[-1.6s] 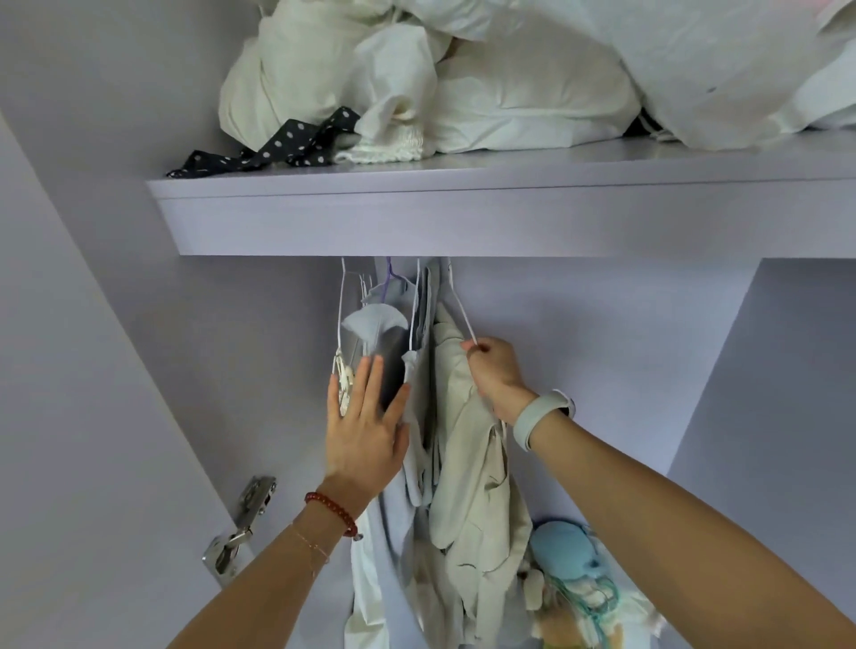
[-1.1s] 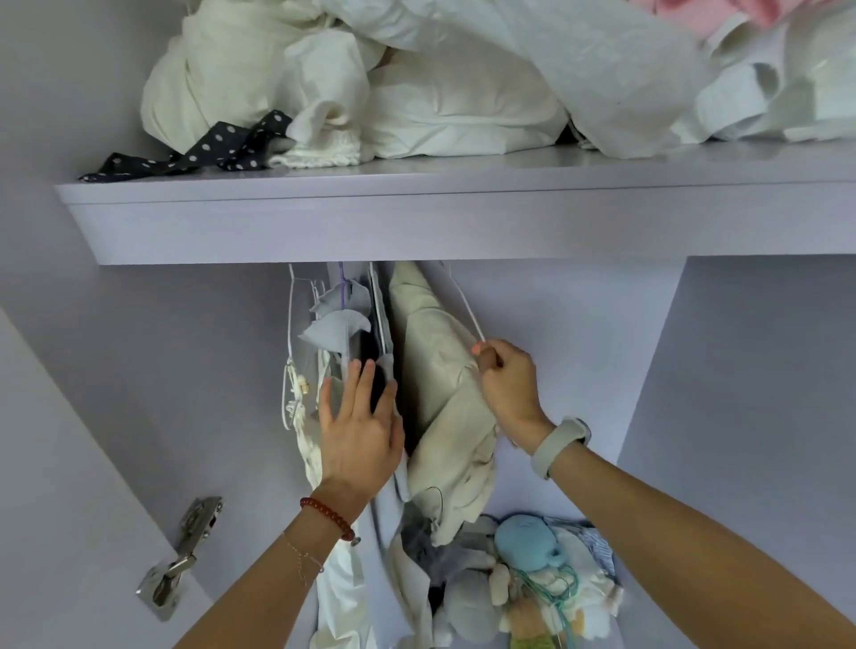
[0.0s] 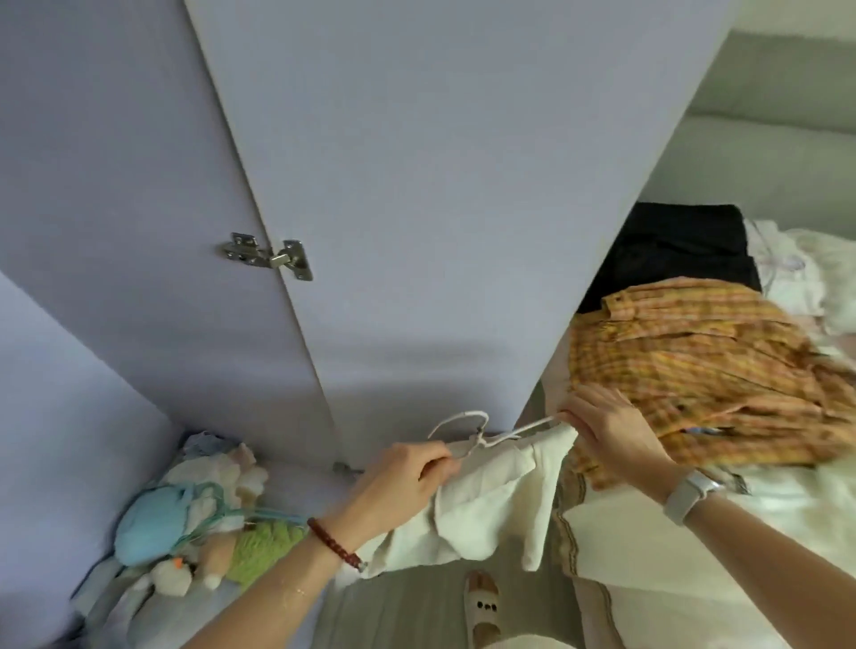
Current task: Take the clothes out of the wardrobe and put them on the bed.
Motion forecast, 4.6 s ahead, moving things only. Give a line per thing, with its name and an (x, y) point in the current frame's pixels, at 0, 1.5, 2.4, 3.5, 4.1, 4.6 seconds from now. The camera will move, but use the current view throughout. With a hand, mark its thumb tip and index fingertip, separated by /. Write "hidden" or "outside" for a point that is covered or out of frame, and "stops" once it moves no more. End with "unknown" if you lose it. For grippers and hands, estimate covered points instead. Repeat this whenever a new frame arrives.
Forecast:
beige trousers on hanger: (475, 502) (566, 239) (625, 269) (641, 239) stops
left hand: (457, 458)/(452, 474) (724, 84)/(715, 47) (687, 267)/(686, 256) (577, 415)/(565, 391) outside unknown
right hand: (557, 406)/(562, 417) (794, 135)/(781, 138) (779, 270)/(784, 268) (620, 388)/(602, 385) (274, 526)/(238, 529) outside

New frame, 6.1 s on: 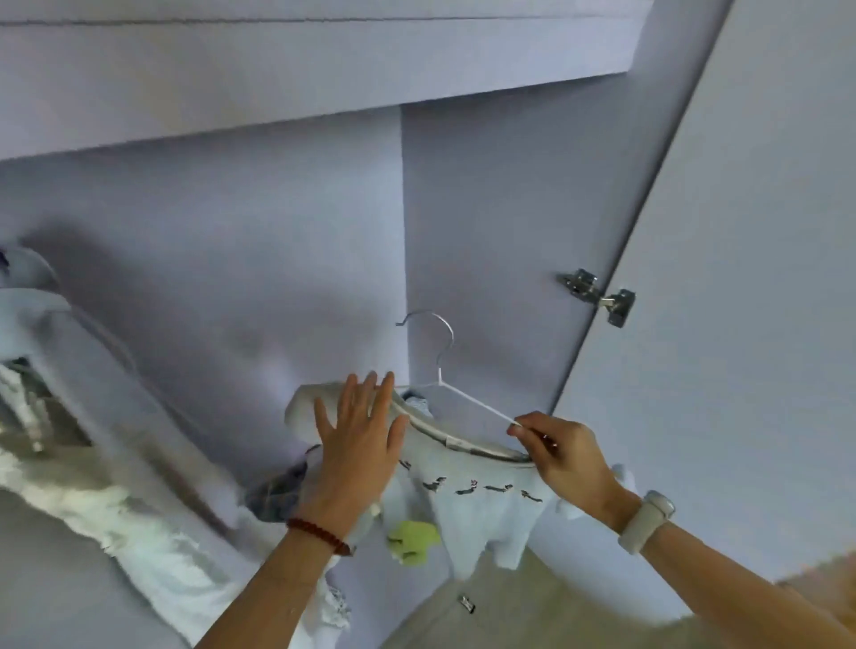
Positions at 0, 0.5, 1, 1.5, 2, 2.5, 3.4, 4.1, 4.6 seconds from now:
gray dog-print T-shirt on hanger: (461, 502) outside outside outside outside hidden hidden hidden hidden
lavender lettered sweater on purple hanger: (120, 428) (120, 428) (120, 428) (120, 428) (120, 428) (120, 428) (120, 428) (120, 428) (29, 417)
left hand: (400, 409)/(388, 365) (755, 565)/(747, 571) outside unknown
right hand: (517, 427)/(510, 435) outside outside unknown

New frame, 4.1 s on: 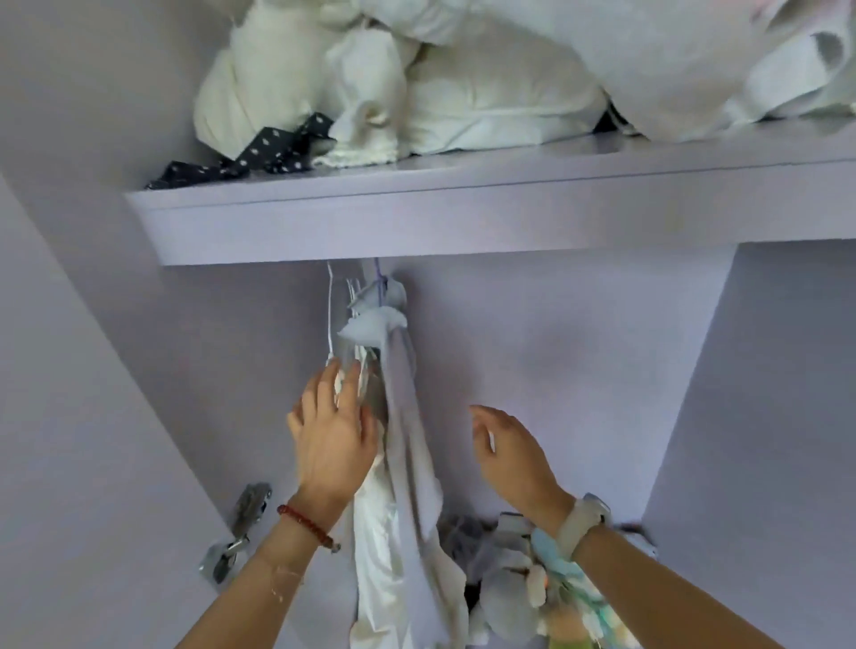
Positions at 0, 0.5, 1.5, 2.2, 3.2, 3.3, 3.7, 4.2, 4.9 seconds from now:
lavender lettered sweater on purple hanger: (408, 448) (402, 430) (482, 423) outside hidden hidden hidden hidden hidden
left hand: (362, 407)/(355, 372) (332, 386)/(323, 351) (427, 377)/(422, 342) (542, 478)/(547, 452) unknown
right hand: (476, 421)/(467, 402) (396, 347)/(402, 343) (514, 325)/(514, 332) (723, 645)/(709, 647) unknown

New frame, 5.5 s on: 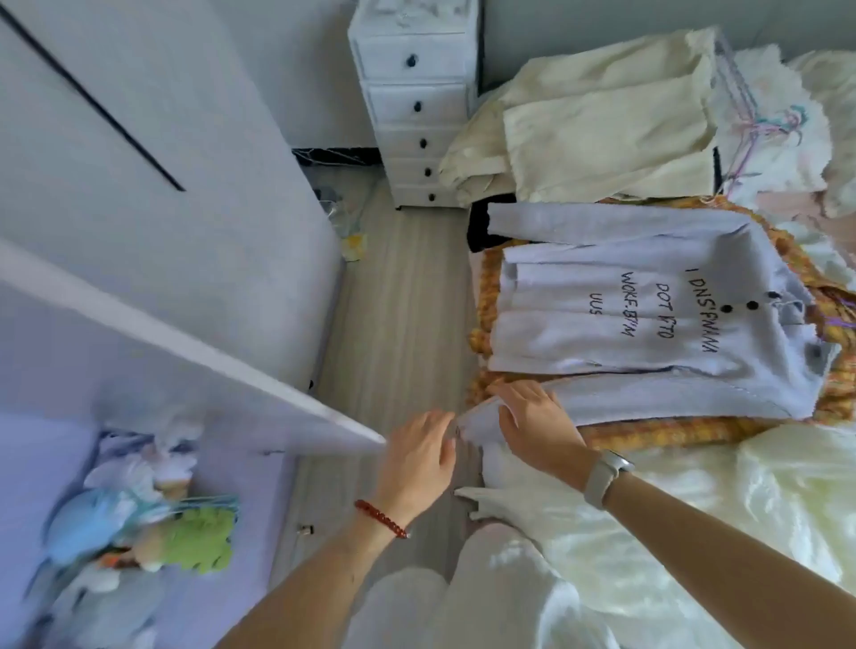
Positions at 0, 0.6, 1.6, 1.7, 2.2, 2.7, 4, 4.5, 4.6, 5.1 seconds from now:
white crochet-top dress on hanger: outside outside outside outside outside outside (391, 579) (360, 587) (350, 586) (629, 566)
left hand: (449, 433)/(450, 407) outside unknown
right hand: (501, 401)/(487, 380) outside unknown

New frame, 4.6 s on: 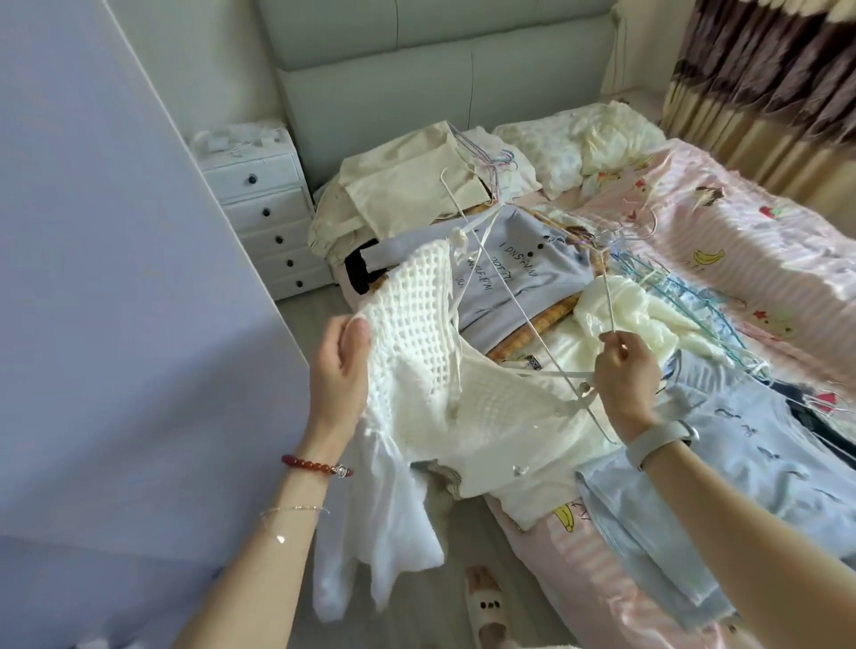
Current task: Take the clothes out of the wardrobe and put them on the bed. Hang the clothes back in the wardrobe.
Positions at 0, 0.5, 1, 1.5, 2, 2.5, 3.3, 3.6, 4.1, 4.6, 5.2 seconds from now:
gray dog-print T-shirt on hanger: (736, 468) (736, 468) (736, 468) (736, 468) (736, 468) (736, 468) (723, 520) (723, 511) (729, 513) (554, 479) outside
white crochet-top dress on hanger: (415, 422) (545, 281) (676, 242) (631, 339) (606, 362) (599, 347) stops
left hand: (364, 317)/(371, 339) (577, 110)/(584, 138) (706, 130)/(707, 146) (640, 301)/(640, 269) (633, 329)/(618, 314) (661, 331)/(656, 308) (723, 460)/(722, 440) (782, 409)/(782, 379) (717, 405)/(709, 416) (474, 413)/(479, 424) outside
right hand: (615, 341)/(600, 335) (717, 241)/(694, 247) (837, 209)/(813, 215) (746, 306)/(735, 306) (709, 319)/(711, 316) (728, 372)/(733, 357) outside outside (824, 435)/(820, 444) (598, 406)/(589, 402) (180, 554)/(177, 553)

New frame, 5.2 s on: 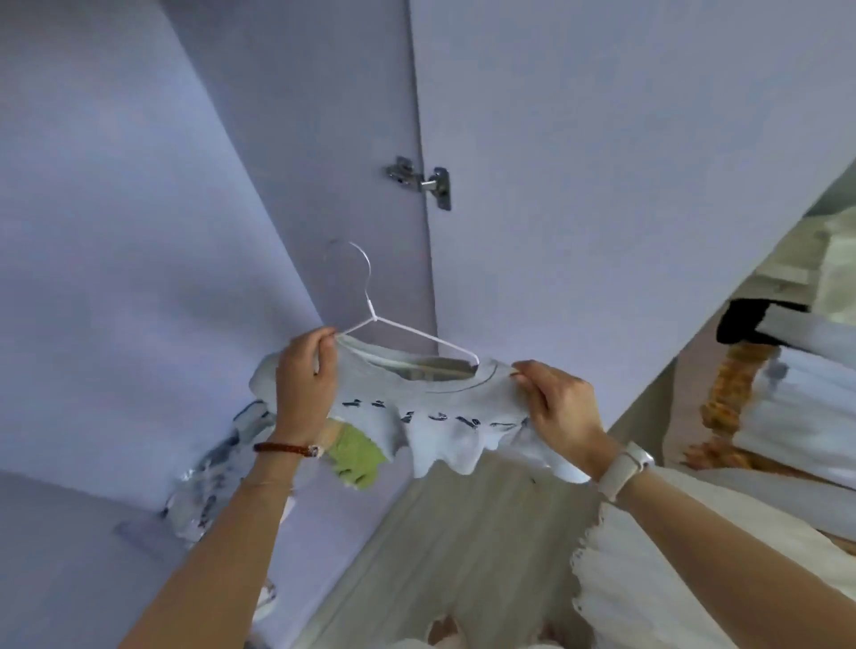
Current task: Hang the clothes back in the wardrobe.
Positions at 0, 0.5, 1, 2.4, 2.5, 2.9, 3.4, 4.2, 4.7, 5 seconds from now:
gray dog-print T-shirt on hanger: (421, 415) (336, 238) (297, 132) (332, 195) hidden hidden hidden hidden hidden hidden
left hand: (325, 340)/(330, 333) (185, 44)/outside outside (539, 350)/(543, 315) (616, 399)/(626, 364) outside outside outside outside (792, 604)/(755, 571)
right hand: (528, 372)/(513, 370) (361, 134)/(368, 152) (298, 38)/(307, 62) (661, 410)/(672, 376) (745, 507)/(760, 474) outside outside outside outside outside

